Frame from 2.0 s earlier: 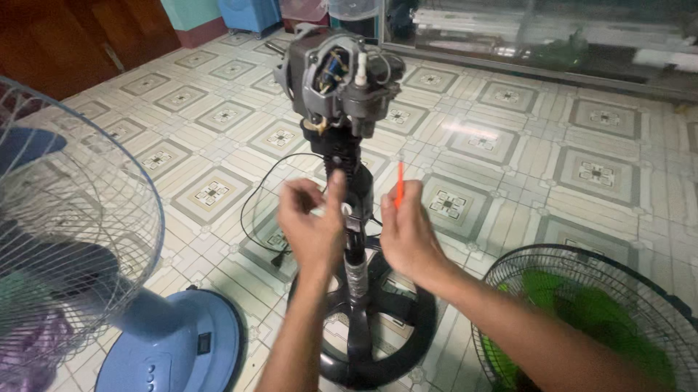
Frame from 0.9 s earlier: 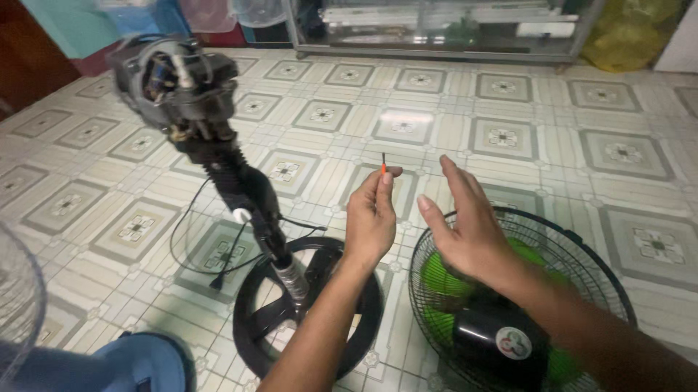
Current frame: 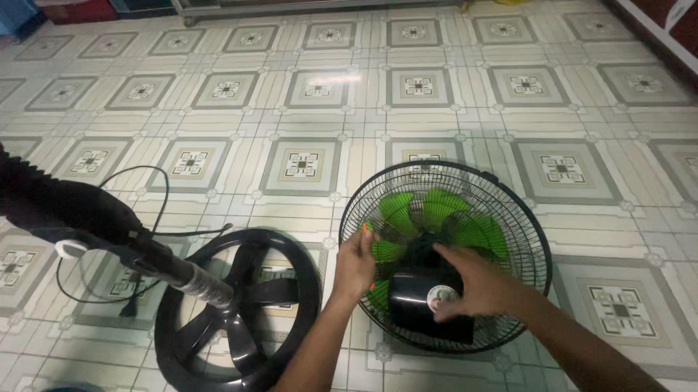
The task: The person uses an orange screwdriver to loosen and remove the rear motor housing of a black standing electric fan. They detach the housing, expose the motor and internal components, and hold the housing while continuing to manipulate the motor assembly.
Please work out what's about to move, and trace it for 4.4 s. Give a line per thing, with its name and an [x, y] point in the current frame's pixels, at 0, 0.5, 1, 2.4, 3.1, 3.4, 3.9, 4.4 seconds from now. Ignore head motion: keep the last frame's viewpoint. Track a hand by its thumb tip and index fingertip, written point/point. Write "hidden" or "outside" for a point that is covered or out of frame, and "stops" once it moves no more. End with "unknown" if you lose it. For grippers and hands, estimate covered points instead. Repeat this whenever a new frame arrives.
orange screwdriver: [368, 256] [344, 282] [277, 288] outside outside outside outside outside
black rear motor housing: [430, 303] [417, 290] [345, 273] [48, 292] [38, 274] [37, 273] [17, 245] outside
black standing fan body with motor: [87, 220] [87, 220] [87, 220] outside outside outside stops
left hand: [370, 232]/[376, 242] [345, 248]/[356, 267] [300, 267]/[310, 264] outside/[26, 302] outside/[23, 284] outside/[28, 293] outside outside
right hand: [436, 318]/[435, 244] [435, 315]/[422, 252] [368, 286]/[322, 242] [93, 197]/[87, 195] [119, 246]/[110, 237] [123, 216]/[111, 204] [129, 158]/[109, 148] [75, 138]/[31, 149]

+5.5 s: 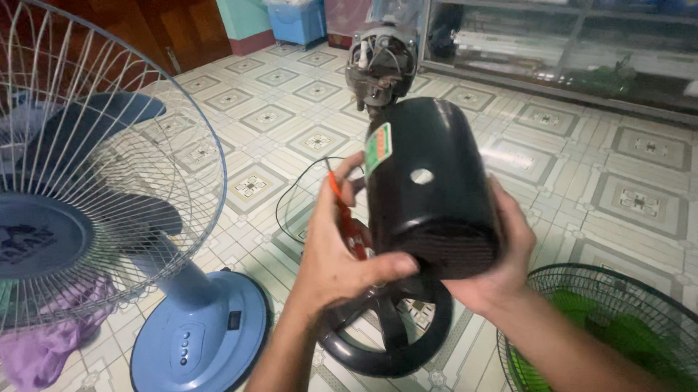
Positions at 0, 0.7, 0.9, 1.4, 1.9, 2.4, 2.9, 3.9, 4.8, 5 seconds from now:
orange screwdriver: [346, 216] [315, 96] [324, 84] [336, 89] [331, 90] [329, 104] [310, 245] [297, 378] [299, 267] [303, 201]
black rear motor housing: [430, 187] [389, 79] [397, 66] [400, 58] [398, 63] [392, 57] stops
small metal screw: hidden hidden hidden hidden hidden hidden hidden hidden [337, 258] [353, 203]
left hand: [418, 262]/[360, 152] [361, 91]/[346, 76] [369, 69]/[356, 66] [367, 53]/[363, 55] [376, 77]/[361, 68] [366, 87]/[349, 101] [334, 254]/[320, 223] [309, 389]/outside [330, 257]/[308, 251] [331, 193]/[312, 192]
right hand: [498, 179]/[436, 168] [457, 59]/[388, 59] [463, 52]/[397, 58] [471, 38]/[429, 56] [467, 51]/[424, 67] [462, 53]/[419, 73] [373, 254]/[409, 211] outside [338, 264]/[330, 256] [369, 217]/[363, 208]

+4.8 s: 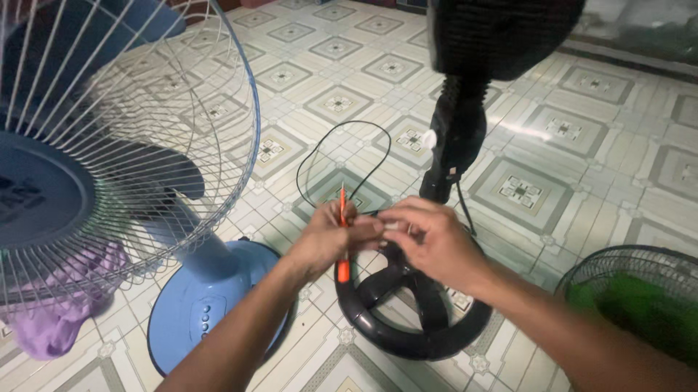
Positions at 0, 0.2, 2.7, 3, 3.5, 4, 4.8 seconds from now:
orange screwdriver: [344, 233] [364, 157] [369, 101] [406, 149] [430, 170] [413, 177] [513, 202]
small metal screw: [387, 225] [427, 162] [452, 119] [466, 164] hidden hidden [452, 132]
left hand: [378, 223]/[353, 216] [399, 149]/[377, 146] [421, 102]/[387, 88] [447, 161]/[418, 141] [472, 189]/[449, 173] [456, 173]/[430, 169] [439, 116]/[460, 133]
right hand: [389, 232]/[380, 223] [446, 179]/[439, 168] outside [508, 251]/[557, 142] [435, 239]/[475, 147] [433, 222]/[460, 154] [516, 228]/[494, 160]

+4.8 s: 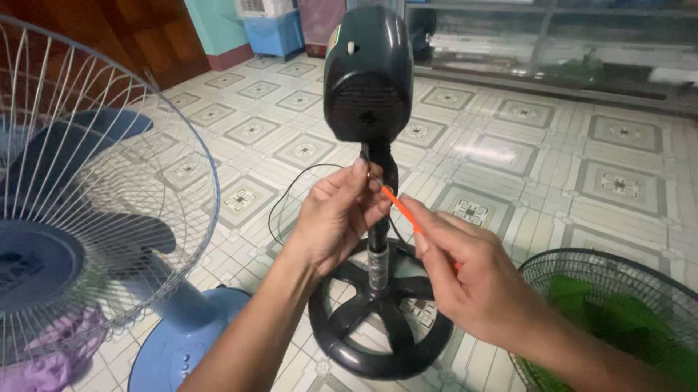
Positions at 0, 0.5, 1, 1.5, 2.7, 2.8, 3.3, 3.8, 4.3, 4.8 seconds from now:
orange screwdriver: [414, 223] [398, 225] [389, 219] [417, 195] [408, 182] [407, 185] [410, 175] [403, 148] [390, 147] [387, 155]
black rear motor housing: [369, 74] [369, 74] [369, 74] [371, 76] [381, 77] [384, 77] [387, 76] [388, 76] [393, 73] [386, 72]
small metal screw: [370, 174] [364, 188] [358, 169] [385, 139] [377, 112] [380, 114] hidden hidden hidden hidden
left hand: [358, 164]/[377, 174] [356, 173]/[366, 188] [351, 153]/[359, 176] [365, 150]/[340, 59] [374, 143]/[351, 40] [377, 141]/[352, 43] [380, 134]/[361, 46] [376, 142]/[363, 45] [383, 137]/[369, 42] [372, 140]/[357, 40]
right hand: [420, 243]/[396, 193] [400, 238]/[390, 186] [377, 206]/[369, 163] [410, 191]/[401, 142] [397, 162]/[390, 113] [394, 160]/[389, 111] [394, 143]/[390, 132] [394, 154]/[394, 134] [384, 147]/[381, 139] [382, 161]/[387, 160]

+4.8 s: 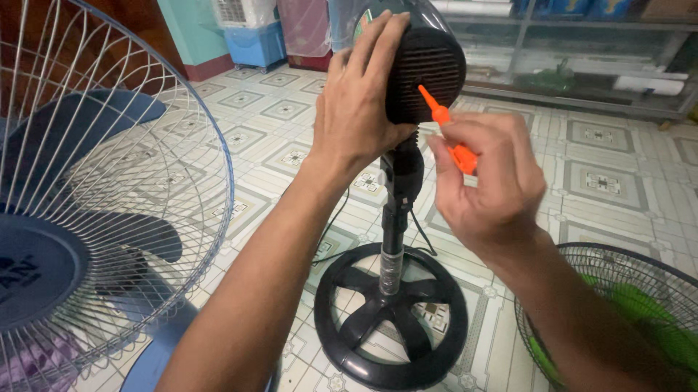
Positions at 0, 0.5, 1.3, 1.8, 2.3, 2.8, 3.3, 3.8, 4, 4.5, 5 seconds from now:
orange screwdriver: [446, 127] [445, 131] [442, 136] [443, 128] [438, 139] [440, 136] [453, 126] [445, 146] [448, 139] [473, 137] [478, 82]
black rear motor housing: [418, 58] [419, 59] [416, 58] [421, 58] [417, 61] [413, 60] [418, 61] [405, 72] [409, 73] [419, 90] [409, 71]
left hand: [403, 127]/[401, 16] [406, 126]/[403, 14] [402, 127]/[400, 15] [407, 124]/[405, 9] [404, 128]/[412, 22] [400, 132]/[401, 19] [409, 135]/[403, 3] outside outside/[434, 13] [448, 37]/[452, 37] [431, 15]/[424, 38]
right hand: [435, 137]/[451, 130] [432, 143]/[446, 145] [438, 153]/[442, 155] [441, 143]/[445, 146] [435, 148]/[441, 152] [435, 148]/[444, 149] [448, 133]/[463, 133] [434, 152]/[450, 155] [438, 143]/[455, 147] [459, 140]/[489, 135] [467, 81]/[491, 71]

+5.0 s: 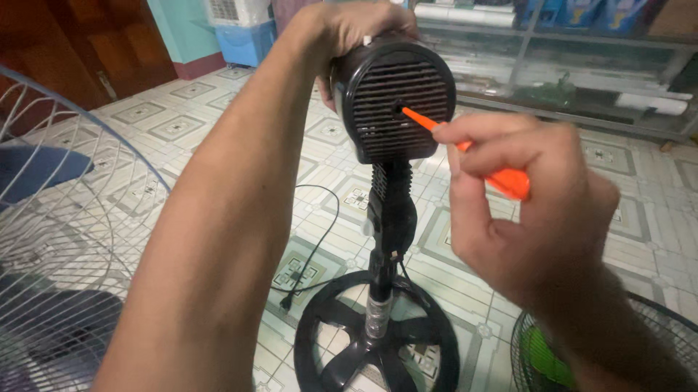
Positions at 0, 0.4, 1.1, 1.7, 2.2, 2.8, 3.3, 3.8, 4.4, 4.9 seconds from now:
orange screwdriver: [467, 149] [445, 144] [444, 165] [459, 168] [480, 146] [466, 154] [450, 159] [407, 162] [453, 114] [451, 144]
black rear motor housing: [394, 98] [394, 120] [395, 80] [403, 96] [408, 105] [402, 103] [396, 98] [387, 98] [401, 92] [409, 98]
left hand: [417, 40]/[410, 62] [412, 50]/[402, 68] [380, 167]/[350, 40] [401, 164]/[368, 52] [404, 163]/[366, 55] [406, 162]/[356, 51] [401, 160]/[351, 52] [390, 164]/[341, 43] [399, 155]/[370, 25] [403, 157]/[377, 40]
right hand: [453, 142]/[483, 141] [431, 158]/[456, 141] [430, 188]/[458, 167] [439, 175]/[466, 168] [472, 150]/[521, 128] [447, 157]/[496, 138] [435, 174]/[462, 165] [389, 177]/[411, 166] [445, 119]/[475, 92] [443, 146]/[468, 134]

